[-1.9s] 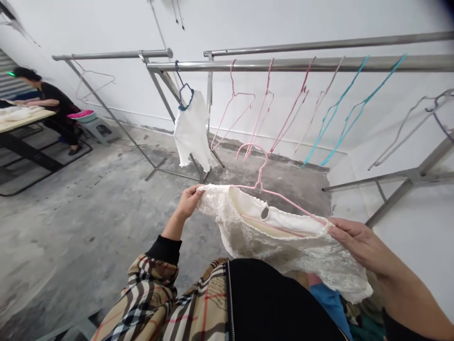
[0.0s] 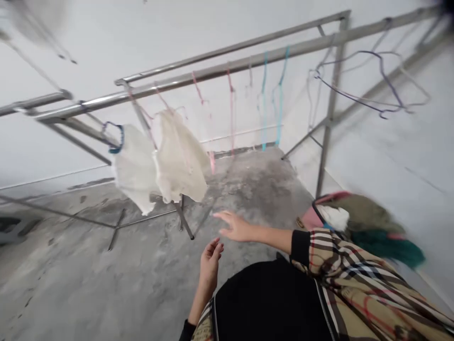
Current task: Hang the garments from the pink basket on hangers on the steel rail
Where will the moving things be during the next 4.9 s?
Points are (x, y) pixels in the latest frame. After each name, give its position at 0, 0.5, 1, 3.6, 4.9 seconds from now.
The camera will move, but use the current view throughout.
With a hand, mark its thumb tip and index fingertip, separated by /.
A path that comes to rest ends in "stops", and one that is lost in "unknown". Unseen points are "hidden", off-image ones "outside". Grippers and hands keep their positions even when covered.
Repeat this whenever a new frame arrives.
white textured top: (335, 218) (335, 218) (334, 212) (272, 215) (289, 194)
left hand: (222, 243)/(219, 239) (273, 226)/(267, 224) (317, 218)/(304, 221) (279, 177)/(279, 185) (249, 179)/(249, 176)
right hand: (221, 231)/(212, 216) (330, 242)/(331, 240) (326, 217)/(325, 215) (294, 209)/(286, 204) (336, 168)/(338, 172)

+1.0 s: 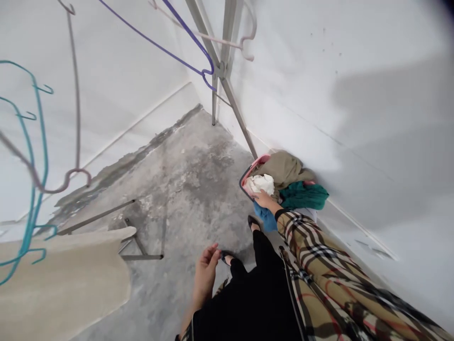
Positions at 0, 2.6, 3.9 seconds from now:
white textured top: (261, 184) outside (117, 328)
left hand: (220, 250)/(218, 245) outside outside
right hand: (253, 198)/(253, 194) (152, 319)/(151, 297) outside/(120, 329)

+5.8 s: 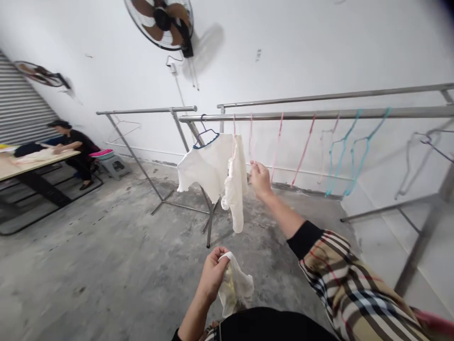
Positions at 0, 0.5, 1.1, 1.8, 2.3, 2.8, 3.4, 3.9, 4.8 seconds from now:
white textured top: (234, 284) (245, 289) (256, 296) (261, 288) (266, 277) (247, 288) (261, 299) (251, 292) (263, 268)
pink hanger: (251, 152) (254, 157) (315, 278) (316, 290) (310, 280) (304, 278) (285, 263) (295, 255) (252, 250)
left hand: (235, 253)/(230, 256) (241, 255)/(237, 261) (246, 253)/(243, 260) (253, 259)/(253, 259) (301, 297)/(300, 289) (296, 290)/(291, 281) (284, 269)/(285, 262) (282, 260)/(283, 254) (244, 258)/(241, 255)
right hand: (251, 162)/(243, 162) (264, 192)/(257, 189) (312, 267)/(306, 275) (315, 282)/(312, 295) (291, 273)/(291, 286) (293, 267)/(292, 274) (276, 272)/(272, 257) (277, 273)/(276, 260) (299, 236)/(293, 238)

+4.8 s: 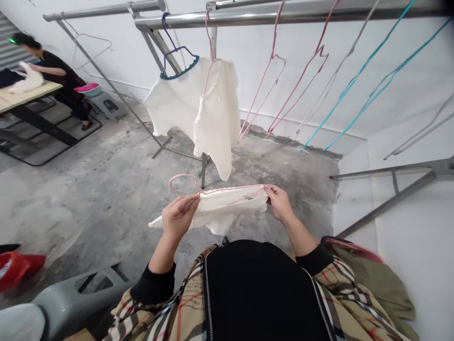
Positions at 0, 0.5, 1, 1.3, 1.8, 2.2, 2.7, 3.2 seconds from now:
white textured top: (220, 208) (227, 203) (239, 208) (252, 209) (262, 206) (270, 217) (268, 214) (261, 205)
pink hanger: (206, 194) (211, 195) (219, 195) (239, 181) (252, 174) (242, 183) (244, 179) (240, 157)
left hand: (197, 199)/(198, 197) (205, 201)/(205, 199) (209, 201)/(209, 193) (193, 191)/(195, 190) (187, 172)/(190, 175) (216, 172)/(219, 176) (218, 175)/(221, 171) (205, 123)/(195, 107)
right hand: (264, 186)/(261, 188) (266, 196)/(263, 182) (275, 202)/(269, 207) (299, 198)/(290, 203) (312, 205)/(300, 205) (305, 218)/(294, 218) (302, 217)/(292, 213) (286, 208)/(274, 196)

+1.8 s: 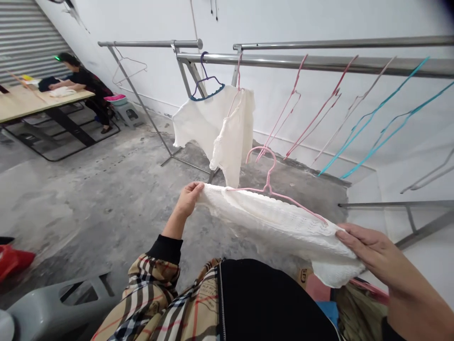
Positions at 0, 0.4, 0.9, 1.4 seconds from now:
white textured top: (273, 227) (281, 240) (279, 236) (272, 226)
pink hanger: (270, 193) (259, 201) (261, 197) (260, 176)
left hand: (204, 184)/(205, 187) (234, 187)/(234, 191) (234, 190)/(237, 186) (226, 141)/(218, 126)
right hand: (334, 233)/(319, 231) (327, 246)/(313, 244) (322, 244)/(310, 239) (307, 232)/(293, 219)

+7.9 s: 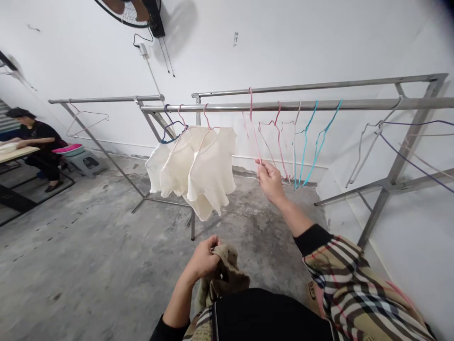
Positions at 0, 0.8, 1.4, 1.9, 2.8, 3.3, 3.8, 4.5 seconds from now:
pink hanger: (255, 134) (293, 276) (281, 270) (277, 261) (280, 243) (248, 228) (244, 221) (238, 245)
olive khaki garment: (226, 273) (227, 251) (238, 259) (259, 258) (240, 260) (254, 253) (254, 248) (258, 260)
left hand: (222, 253)/(219, 252) (220, 218)/(222, 221) (233, 227)/(233, 229) (260, 261)/(262, 251) (239, 237)/(244, 231) (211, 235)/(215, 232) (209, 233)/(210, 229) (221, 248)/(226, 246)
right hand: (258, 164)/(253, 161) (296, 272)/(293, 284) (288, 266)/(283, 276) (284, 251)/(296, 267) (271, 252)/(270, 247) (305, 245)/(299, 235) (325, 247)/(321, 226) (323, 246)/(310, 232)

